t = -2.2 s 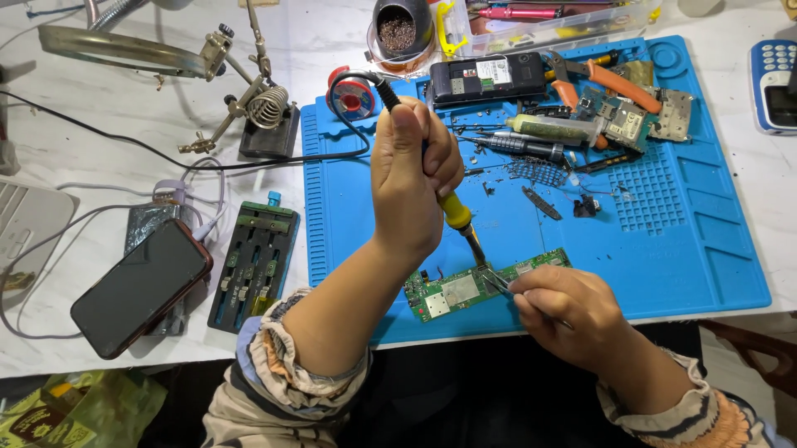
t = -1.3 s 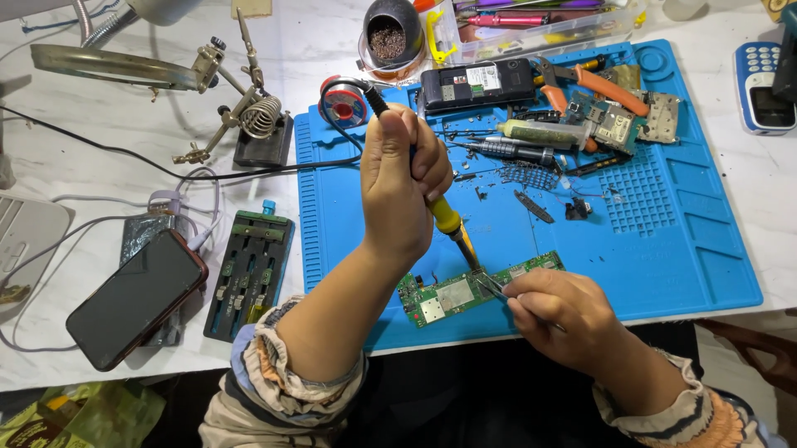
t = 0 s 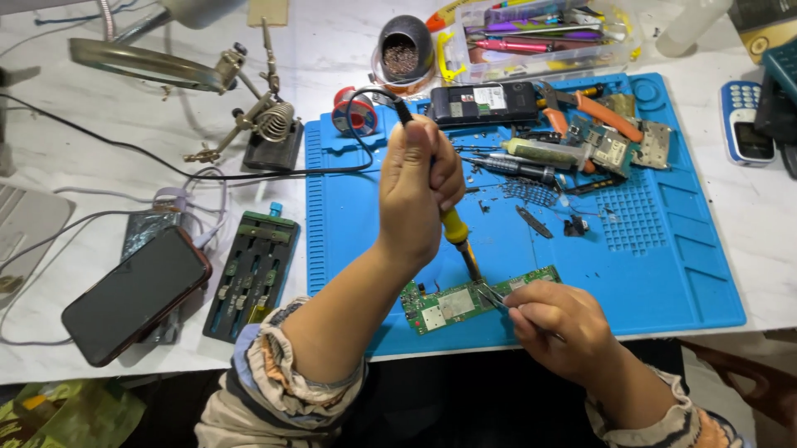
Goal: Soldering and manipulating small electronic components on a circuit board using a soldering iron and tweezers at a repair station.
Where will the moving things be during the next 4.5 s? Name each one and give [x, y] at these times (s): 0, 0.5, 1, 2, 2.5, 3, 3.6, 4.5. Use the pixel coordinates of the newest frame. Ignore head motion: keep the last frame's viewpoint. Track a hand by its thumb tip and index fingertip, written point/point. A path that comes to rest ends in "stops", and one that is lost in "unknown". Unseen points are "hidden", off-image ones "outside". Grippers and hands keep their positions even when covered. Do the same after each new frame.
curved metal tweezers: [517, 312] [512, 319] [542, 287] [534, 278] [527, 276] stops
left hand: [415, 126]/[435, 154] [394, 122]/[420, 156] [413, 123]/[433, 152] [413, 132]/[439, 163] [429, 150]/[446, 181] [441, 159]/[457, 189] [429, 160]/[453, 185] [439, 173]/[462, 199]
right hand: [514, 316]/[522, 315] [510, 316]/[519, 315] [553, 282]/[553, 282] [541, 266]/[550, 269] [535, 266]/[544, 268] [527, 265]/[536, 266] [527, 265]/[541, 267] [527, 272]/[538, 276]

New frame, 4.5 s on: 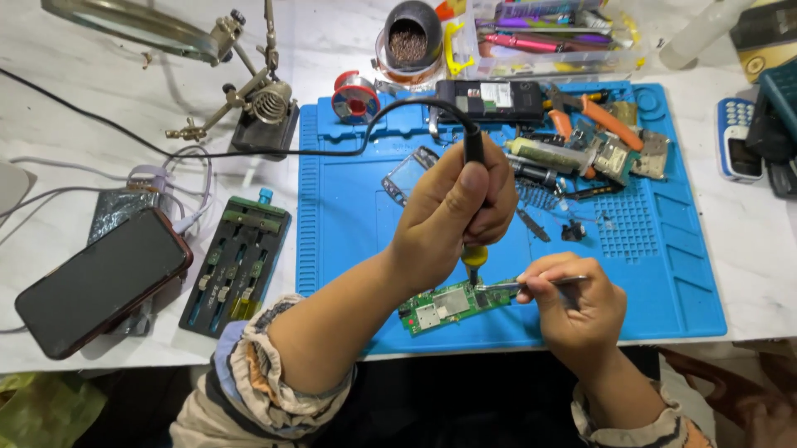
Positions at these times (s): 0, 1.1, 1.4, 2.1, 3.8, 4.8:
yellow and blue soldering iron: [473, 224] [478, 229] [464, 222] [452, 208] [447, 186] [458, 186]
curved metal tweezers: [536, 284] [515, 268] [517, 265] [509, 312] [545, 269] [545, 269]
left hand: [474, 173]/[488, 202] [492, 206]/[494, 226] [448, 181]/[469, 215] [448, 146]/[463, 153] [412, 106]/[426, 140] [422, 108]/[434, 140]
right hand: [532, 278]/[543, 282] [505, 265]/[515, 269] [509, 258]/[521, 264] [495, 314]/[498, 306] outside [762, 424]/[757, 416]

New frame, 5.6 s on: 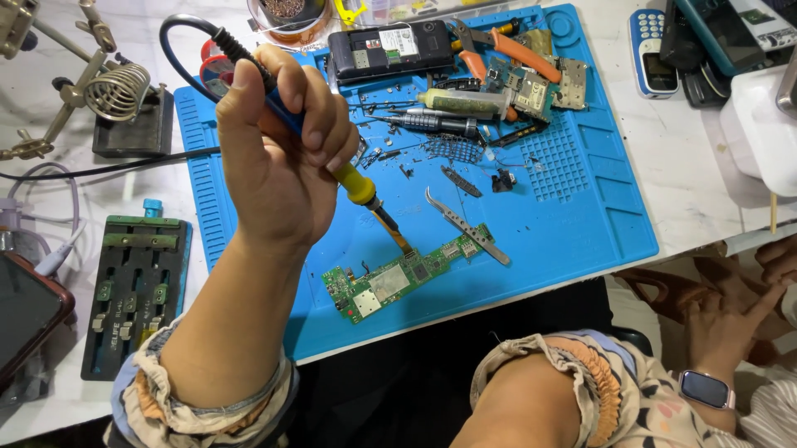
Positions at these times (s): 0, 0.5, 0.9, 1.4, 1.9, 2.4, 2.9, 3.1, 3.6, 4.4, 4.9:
yellow and blue soldering iron: [334, 162] [332, 161] [315, 163] [307, 174] [309, 170] [332, 184] [320, 194] [325, 186] [322, 181] [313, 182] [311, 191]
curved metal tweezers: [468, 229] [468, 229] [468, 229] [468, 229] [483, 230] [561, 253] [556, 278] [668, 296] [473, 287] [450, 278] [449, 278]
left hand: [249, 67]/[294, 109] [248, 66]/[290, 104] [249, 69]/[287, 107] [242, 79]/[276, 118] [246, 81]/[279, 119] [287, 90]/[311, 132] [261, 95]/[294, 136] [268, 96]/[298, 134] [283, 94]/[308, 128] [282, 100]/[305, 131] [279, 113]/[307, 141]
right hand: [702, 318]/[699, 315] [716, 348]/outside [465, 270]/[476, 242] [497, 249]/[498, 238] [509, 264]/[529, 270] [578, 241]/[581, 247] [565, 271]/[574, 264] [679, 294]/[704, 296] [482, 287]/[511, 286] [453, 273]/[475, 279] [454, 273]/[475, 276]

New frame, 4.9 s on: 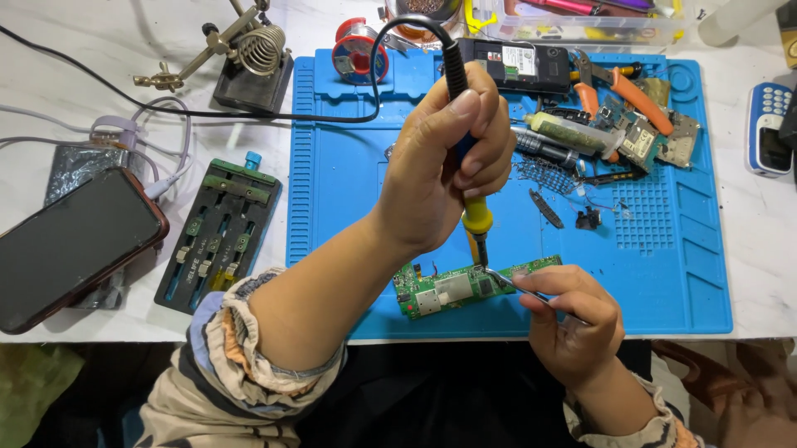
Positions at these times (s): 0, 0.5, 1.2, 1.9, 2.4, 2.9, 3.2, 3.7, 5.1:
yellow and blue soldering iron: [471, 180] [505, 186] [495, 184] [477, 186] stops
curved metal tweezers: [538, 297] [577, 328] [542, 335] [523, 317] [522, 313] [520, 313] stops
left hand: [478, 100]/[476, 133] [514, 107]/[503, 136] [511, 116]/[527, 119] [504, 116]/[496, 153] [507, 118]/[496, 154] [508, 119]/[493, 156] [504, 120]/[493, 157] [509, 119]/[494, 158] [501, 116]/[494, 157]
right hand: [529, 294]/[556, 302] [528, 313]/[550, 317] [514, 328]/[521, 325] [506, 312]/[516, 313] stops

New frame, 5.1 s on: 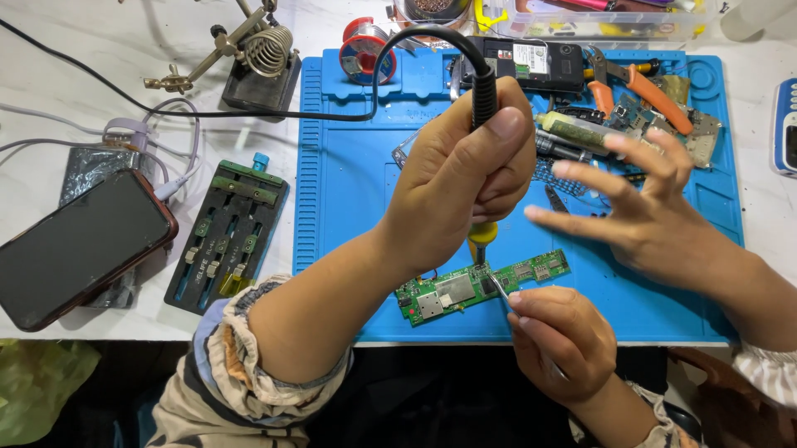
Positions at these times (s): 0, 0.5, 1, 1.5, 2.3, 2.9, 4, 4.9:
yellow and blue soldering iron: [483, 193] [482, 194] [480, 192] [478, 189] [459, 173] [456, 170] [460, 160] [454, 152]
left hand: [513, 118]/[505, 160] [510, 118]/[502, 160] [509, 113]/[499, 157] [510, 108]/[499, 156] [466, 65]/[461, 116] [462, 62]/[460, 113] [460, 60]/[471, 67] [455, 68]/[458, 77]

